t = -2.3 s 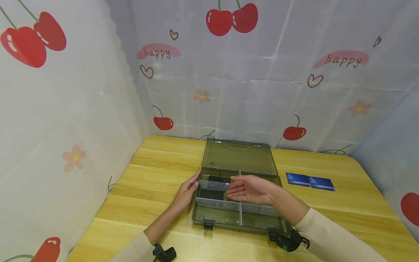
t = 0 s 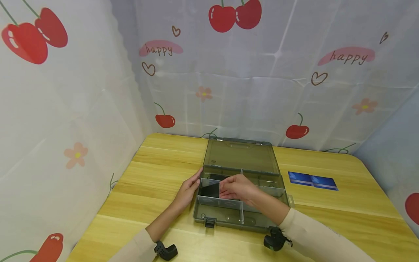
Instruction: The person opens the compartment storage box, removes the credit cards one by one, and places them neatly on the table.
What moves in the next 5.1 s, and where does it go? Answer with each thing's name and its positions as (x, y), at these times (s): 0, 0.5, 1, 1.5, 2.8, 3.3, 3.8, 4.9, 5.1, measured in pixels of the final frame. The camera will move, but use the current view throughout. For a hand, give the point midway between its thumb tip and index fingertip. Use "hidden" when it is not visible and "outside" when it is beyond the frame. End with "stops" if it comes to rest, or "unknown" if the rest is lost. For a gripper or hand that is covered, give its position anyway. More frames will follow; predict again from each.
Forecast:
plain black card: (211, 191) (211, 191) (211, 190) (214, 188) (224, 186) (229, 186) (239, 185) (261, 176) (265, 175)
right hand: (222, 186) (220, 186) (221, 186) (227, 183) (238, 183) (244, 182) (254, 182) (277, 174) (281, 172)

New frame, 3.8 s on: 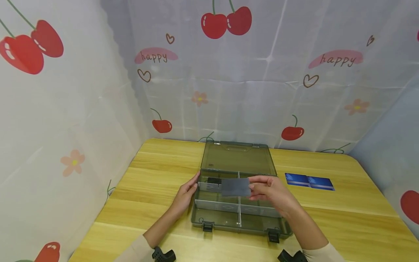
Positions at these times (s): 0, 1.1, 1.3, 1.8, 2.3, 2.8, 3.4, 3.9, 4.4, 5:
plain black card: (236, 187) (257, 178) (262, 176) (270, 173) (280, 171) (285, 172) (293, 174) (298, 176) (303, 178) (305, 183)
right hand: (251, 184) (273, 175) (277, 173) (284, 171) (296, 170) (300, 170) (306, 174) (312, 176) (317, 178) (320, 183)

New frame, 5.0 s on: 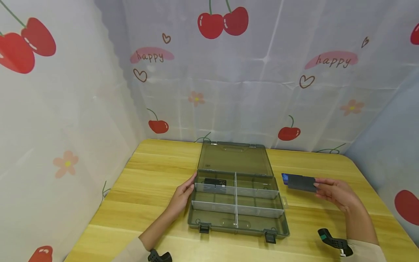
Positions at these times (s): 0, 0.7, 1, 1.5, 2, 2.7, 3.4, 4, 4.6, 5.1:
plain black card: (302, 183) (301, 190) stops
right hand: (316, 183) (314, 189) (312, 190) (312, 191) (312, 191) (313, 190) (313, 189) (313, 189) (317, 187) (317, 187)

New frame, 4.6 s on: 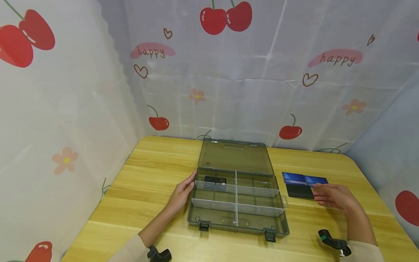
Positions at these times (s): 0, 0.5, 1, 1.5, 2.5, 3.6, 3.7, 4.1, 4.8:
right hand: (318, 186) (318, 186) (319, 186) (320, 185) (321, 179) (306, 169) (304, 168) (291, 170) (268, 169)

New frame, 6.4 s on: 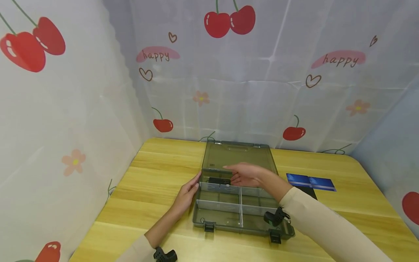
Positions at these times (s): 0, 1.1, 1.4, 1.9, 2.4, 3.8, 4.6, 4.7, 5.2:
black credit card with chip: (219, 183) (213, 181) (213, 181) (212, 181) (212, 181) (211, 177) (211, 175) (212, 174) (217, 168)
right hand: (230, 171) (227, 168) (229, 169) (229, 171) (225, 173) (218, 173) (221, 170) (221, 169) (228, 164)

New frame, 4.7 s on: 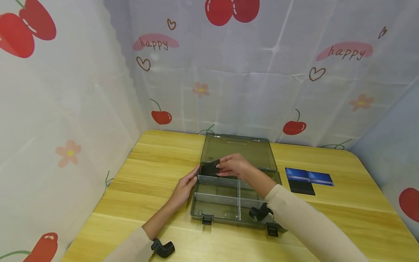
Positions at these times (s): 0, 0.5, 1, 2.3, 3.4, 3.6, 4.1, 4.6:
black credit card with chip: (211, 168) (216, 162) (220, 164) (230, 173) (250, 170) (256, 167) (269, 163) (278, 164)
right hand: (220, 164) (227, 159) (231, 161) (243, 170) (265, 167) (270, 164) (283, 160) (291, 162)

